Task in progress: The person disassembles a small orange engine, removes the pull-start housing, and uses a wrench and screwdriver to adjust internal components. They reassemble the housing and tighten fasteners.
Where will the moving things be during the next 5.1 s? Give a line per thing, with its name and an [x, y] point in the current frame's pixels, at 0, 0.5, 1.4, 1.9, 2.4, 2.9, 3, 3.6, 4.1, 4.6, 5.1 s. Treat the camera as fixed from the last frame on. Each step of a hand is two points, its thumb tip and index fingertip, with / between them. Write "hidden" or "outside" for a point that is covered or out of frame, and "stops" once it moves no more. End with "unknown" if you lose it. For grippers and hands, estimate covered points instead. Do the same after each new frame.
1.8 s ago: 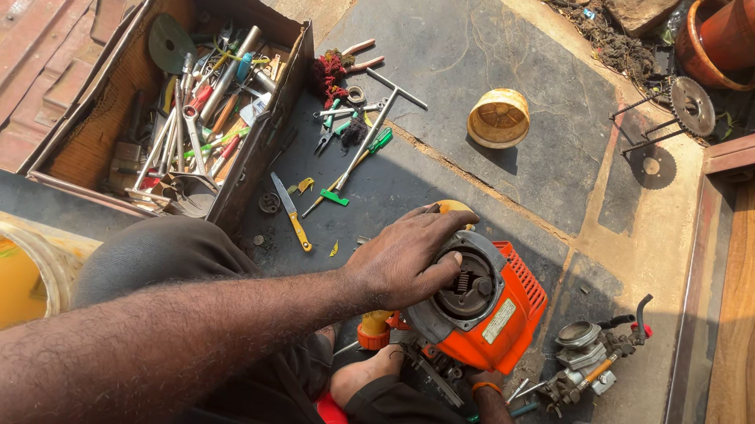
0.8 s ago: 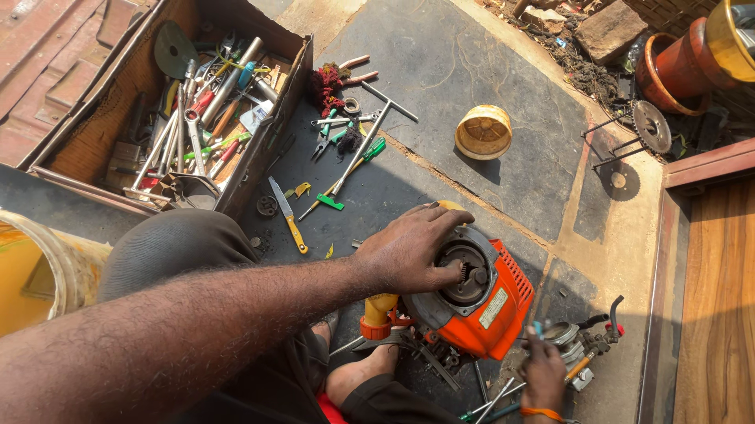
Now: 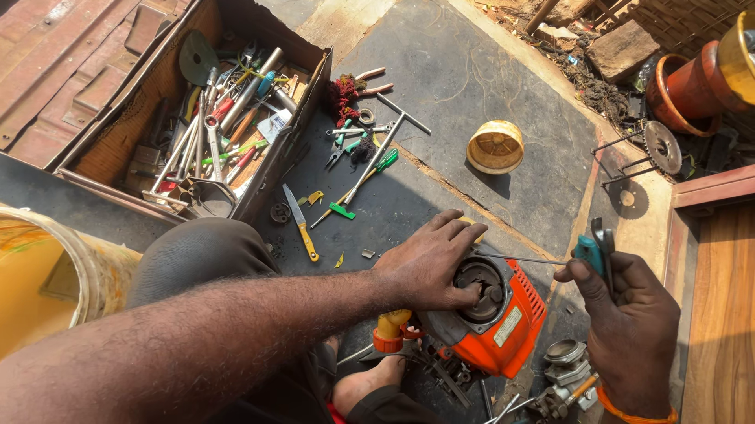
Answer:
teal T-handle key: [583, 258] [541, 242] [539, 241] [538, 247] stops
steel open-end wrench: [605, 254] [558, 237] [555, 229] [554, 235] [601, 285] [526, 323] [519, 318] [515, 323] [513, 341] [499, 349] [545, 365]
left hand: [475, 293]/[481, 224] [476, 294]/[479, 228] [474, 292]/[477, 234] [471, 279]/[474, 235] [475, 277]/[476, 233] [470, 329]/[475, 235] [471, 328]/[475, 235] [473, 334]/[464, 238] [476, 337]/[457, 242] [469, 336]/[456, 236] [477, 291]/[457, 231]
right hand: [580, 266]/[580, 258] [540, 254]/[546, 236] [529, 247]/[539, 232] [532, 253]/[535, 235] [606, 284]/[576, 286] [523, 331]/[525, 317] [515, 327]/[518, 310] [502, 320]/[515, 349] [524, 343]/[511, 371] [511, 353]/[488, 374] [535, 367]/[527, 353]

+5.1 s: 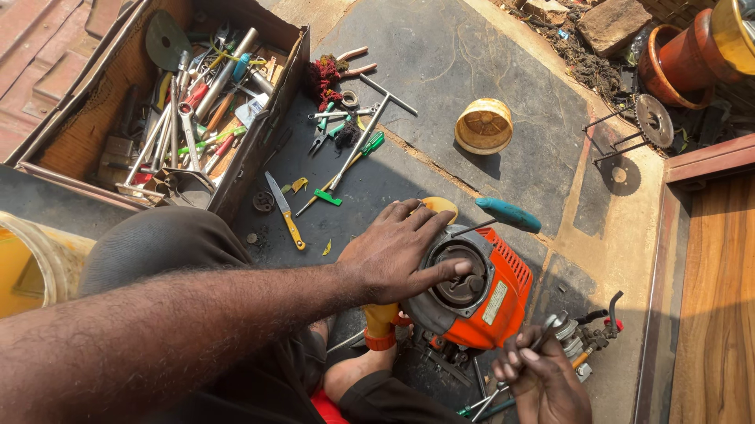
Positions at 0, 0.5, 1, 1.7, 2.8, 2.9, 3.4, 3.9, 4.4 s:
small orange engine: [465, 285] [455, 282] [465, 284] [473, 278] [438, 323] [435, 318] [437, 323] [432, 311] [428, 323]
teal T-handle key: [503, 217] [492, 227] [638, 346] [622, 413] [606, 353] [596, 352] [559, 317] [541, 387] [538, 363]
steel open-end wrench: [537, 345] [525, 223] [625, 376] outside [566, 406] [570, 399] [595, 361] hidden hidden
left hand: [465, 273]/[444, 212] [448, 248]/[446, 207] [462, 245]/[459, 211] [513, 233]/[478, 226] [412, 363]/[440, 309] [403, 360]/[431, 306] [392, 379]/[431, 347] [392, 352]/[427, 328] [390, 362]/[413, 335]
right hand: [527, 348]/[519, 334] [491, 225]/[482, 217] [611, 347]/[605, 340] [588, 391]/[580, 376] [601, 364]/[591, 351] [594, 366]/[587, 351] [570, 343]/[565, 337] [546, 406]/[537, 391] [549, 414]/[541, 398]

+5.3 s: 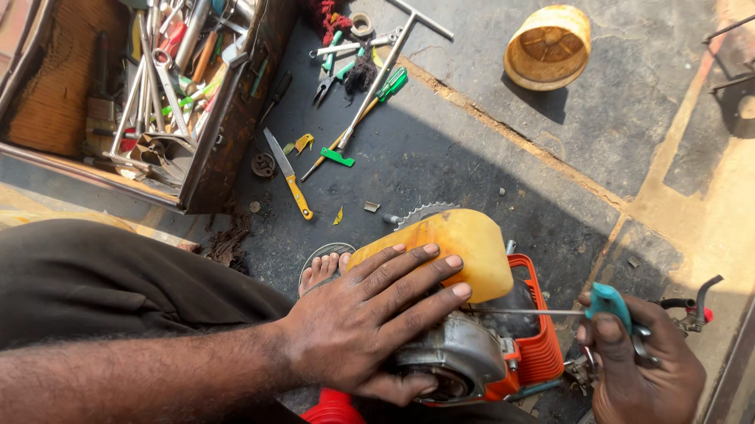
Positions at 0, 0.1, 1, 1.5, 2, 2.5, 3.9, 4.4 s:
small orange engine: [454, 320] [456, 317] [480, 306] [498, 302] [497, 308] [499, 307] [493, 244] [484, 246]
teal T-handle key: [597, 311] [600, 311] [569, 240] [580, 235] [590, 245] [681, 285] [480, 334] [479, 340]
steel open-end wrench: [641, 345] [638, 333] [617, 227] hidden hidden hidden hidden hidden
long green-handled screwdriver: [537, 379] [537, 379] [537, 379] [537, 379] [537, 379] [537, 379] [537, 379] [522, 384]
left hand: [428, 388]/[461, 285] [430, 378]/[462, 276] [518, 247]/[532, 196] [552, 233]/[554, 196] [553, 250]/[565, 206] [563, 251]/[553, 219] [531, 146]/[518, 136] [526, 148]/[512, 135]
right hand: [607, 324]/[603, 308] [602, 299]/[593, 284] [584, 217]/[584, 196] [579, 224]/[572, 211] [586, 232]/[582, 210] [675, 265]/[668, 254] [482, 308]/[485, 314] [495, 327]/[496, 328]

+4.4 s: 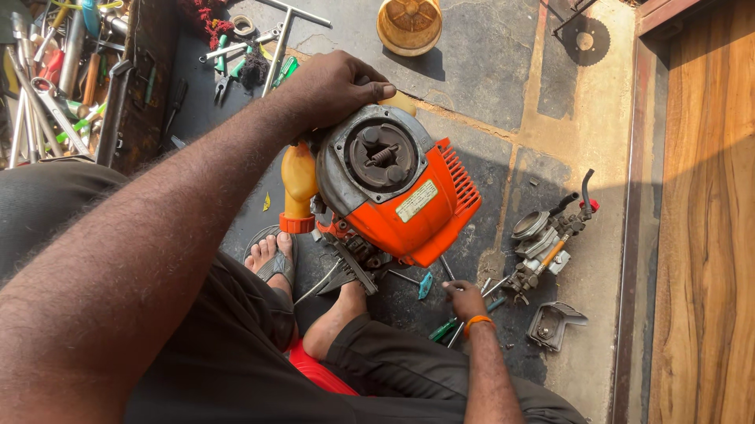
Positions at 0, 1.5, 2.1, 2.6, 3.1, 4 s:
small orange engine: [389, 188] [412, 184] [419, 194] [424, 196] [421, 195] [416, 193]
steel open-end wrench: hidden [653, 188] [645, 133] [637, 77] [580, 143] [516, 218]
long green-handled screwdriver: [467, 310] [551, 160] [471, 76] [455, 64] [402, 28] [398, 2]
left hand: [391, 92]/[384, 88] [404, 57]/[390, 88] [441, 115]/[406, 95] [438, 145]/[422, 117] [431, 139]/[422, 127] [423, 132]/[406, 119]
right hand: [443, 278]/[446, 280] [620, 179]/[612, 159] [552, 89]/[532, 72] [531, 86]/[502, 70] [517, 240]/[508, 236] [538, 228]/[528, 228]

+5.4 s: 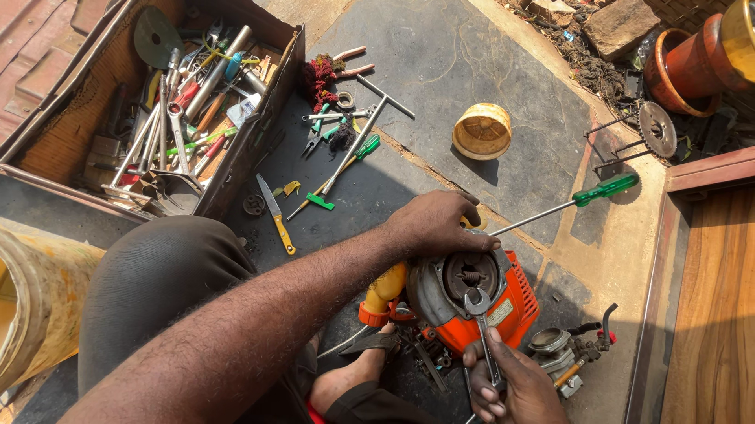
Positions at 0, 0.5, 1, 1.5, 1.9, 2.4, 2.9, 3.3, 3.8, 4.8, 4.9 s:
steel open-end wrench: [485, 333] [463, 341] [464, 348] [500, 358] [504, 322] [466, 323] [507, 351] [515, 395] [667, 244] [713, 250] [702, 247]
long green-handled screwdriver: [559, 208] [482, 183] [480, 184] [480, 183] [480, 180] [476, 178] [476, 179] [502, 140] [572, 190] [634, 246] [626, 243]
left hand: [495, 249]/[467, 222] [479, 230]/[470, 220] [478, 227]/[464, 225] [481, 226]/[463, 223] [479, 227]/[463, 224] [478, 224]/[460, 225] [477, 223]/[462, 222] [484, 212]/[474, 198] [501, 253]/[508, 224] [533, 276]/[484, 249] [540, 276]/[492, 243]
right hand: [498, 327]/[471, 361] [471, 332]/[445, 361] [474, 354]/[445, 370] [511, 358]/[492, 365] [513, 319]/[512, 334] [469, 333]/[472, 328] [517, 365]/[500, 350] [532, 361]/[523, 364] [693, 222]/[652, 189] [700, 213]/[693, 218] [702, 210]/[698, 211]

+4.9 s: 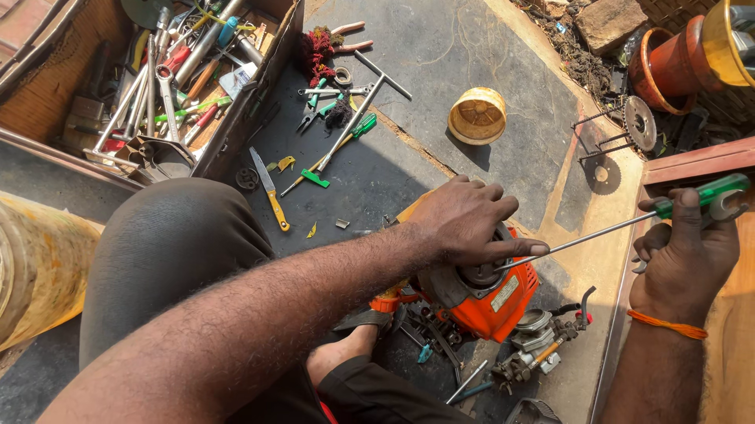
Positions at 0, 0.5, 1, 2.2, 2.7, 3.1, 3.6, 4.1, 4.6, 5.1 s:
steel open-end wrench: [689, 231] [632, 170] [602, 159] [512, 304] [511, 298] [506, 304] [496, 309] [497, 307] [476, 314] [496, 332]
long green-handled screwdriver: [618, 226] [582, 204] [560, 207] [557, 207] [558, 206] [558, 211] [561, 208] [561, 207] [559, 203] [562, 213]
left hand: [538, 255]/[489, 224] [551, 250]/[490, 223] [554, 255]/[502, 224] [536, 250]/[504, 239] [539, 249]/[503, 241] [536, 250]/[501, 245] [536, 246]/[507, 250] [531, 252]/[507, 253] [535, 244]/[517, 233] [542, 251]/[511, 236]
right hand: [692, 196]/[687, 198] [603, 170]/[660, 154] [571, 163]/[625, 142] [524, 298]/[504, 308] [520, 289]/[513, 315] [515, 295]/[506, 321] [506, 303]/[487, 331] [504, 297]/[489, 322] [486, 309]/[465, 328] [511, 331]/[485, 334]

